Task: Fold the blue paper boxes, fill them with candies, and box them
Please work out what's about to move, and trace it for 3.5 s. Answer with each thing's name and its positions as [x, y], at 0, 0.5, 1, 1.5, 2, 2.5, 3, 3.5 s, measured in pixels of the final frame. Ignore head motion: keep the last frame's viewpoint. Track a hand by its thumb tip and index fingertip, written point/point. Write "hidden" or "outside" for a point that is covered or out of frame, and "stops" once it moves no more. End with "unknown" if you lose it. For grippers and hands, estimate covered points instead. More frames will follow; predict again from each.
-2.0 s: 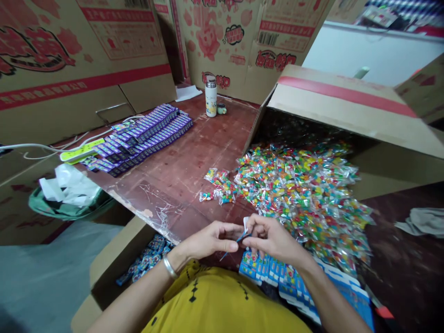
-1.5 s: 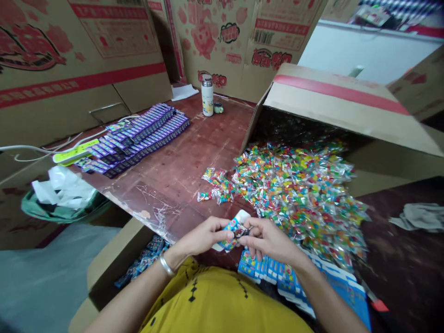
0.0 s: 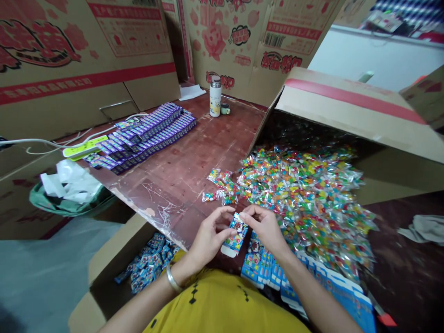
small blue paper candy box: [235, 235] [227, 230] [232, 216] [235, 217] [238, 221] [238, 224] [237, 228] [224, 233]
left hand: [237, 232]/[236, 213] [224, 223]/[216, 216] [231, 228]/[232, 218] [239, 229]/[236, 210] [241, 229]/[239, 211] [240, 225]/[231, 207] [237, 231]/[233, 208] [225, 232]/[226, 219]
right hand: [242, 215]/[245, 223] [246, 200]/[247, 195] [253, 197]/[255, 194] [244, 205]/[241, 207] [242, 217]/[243, 207] [244, 214]/[244, 204] [239, 213]/[241, 214] [242, 218]/[238, 211]

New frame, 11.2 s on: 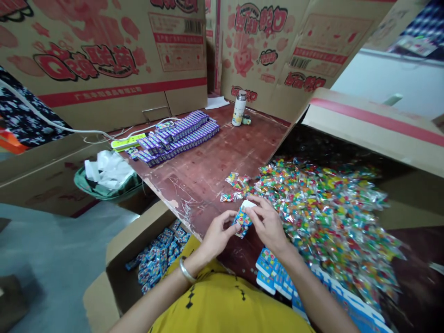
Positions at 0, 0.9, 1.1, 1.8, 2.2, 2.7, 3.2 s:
small blue paper candy box: [244, 218] [246, 224] [248, 229] [244, 231] [235, 236] hidden hidden
small blue paper candy box: [267, 261] [267, 261] [267, 261] [267, 261] [267, 261] [267, 261] [271, 248]
left hand: [242, 227]/[244, 218] [248, 227]/[246, 214] [250, 231]/[249, 218] [243, 230]/[244, 211] [234, 233]/[240, 224] [209, 243]/[217, 231] [254, 254]/[256, 246]
right hand: [250, 209]/[245, 214] [252, 222]/[253, 209] [253, 221]/[252, 222] [251, 215]/[251, 219] [263, 224]/[255, 219] [271, 251]/[276, 229] [266, 244]/[274, 224]

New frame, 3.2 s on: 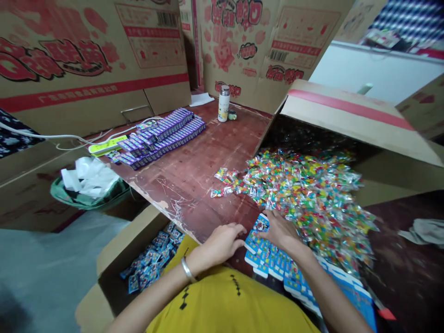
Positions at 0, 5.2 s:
small blue paper candy box: [258, 234] [254, 245]
left hand: [245, 243]/[247, 236] [249, 244]/[249, 224]
right hand: [258, 233]/[264, 214] [254, 220]/[256, 229]

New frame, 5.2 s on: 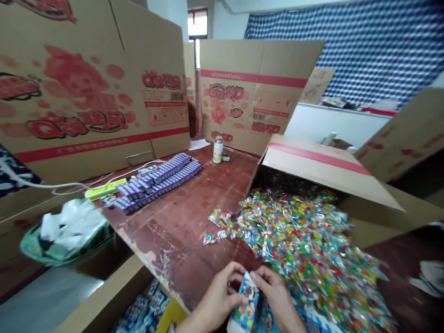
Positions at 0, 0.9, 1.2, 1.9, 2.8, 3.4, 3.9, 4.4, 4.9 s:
small blue paper candy box: [246, 303] [245, 288] [245, 283] [206, 301] [216, 267] [225, 276] [225, 280] [181, 295] hidden
small blue paper candy box: hidden hidden hidden [250, 318] [250, 318] [250, 318] [250, 318] [250, 318] [249, 301]
clear packet of colorful candies: [210, 238] [210, 238] [210, 238] [210, 237] [219, 247] hidden hidden hidden hidden

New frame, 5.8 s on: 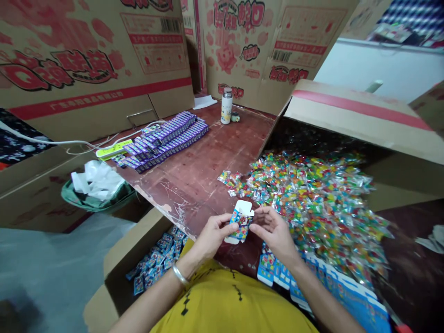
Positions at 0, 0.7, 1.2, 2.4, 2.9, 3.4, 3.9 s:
small blue paper candy box: [239, 223] [242, 237] [237, 238] [216, 215] [231, 216] [234, 226] [228, 228]
clear packet of colorful candies: hidden hidden hidden [250, 186] [232, 198] hidden hidden
left hand: [243, 228]/[247, 224] [242, 234]/[241, 221] [239, 234]/[235, 220] [216, 222]/[215, 210] [236, 227]/[235, 217] [238, 236]/[236, 223] [235, 236]/[233, 222]
right hand: [251, 224]/[256, 217] [248, 222]/[250, 220] [241, 223]/[245, 223] [247, 194]/[246, 189] [240, 199]/[242, 204] [239, 210]/[244, 210] unknown

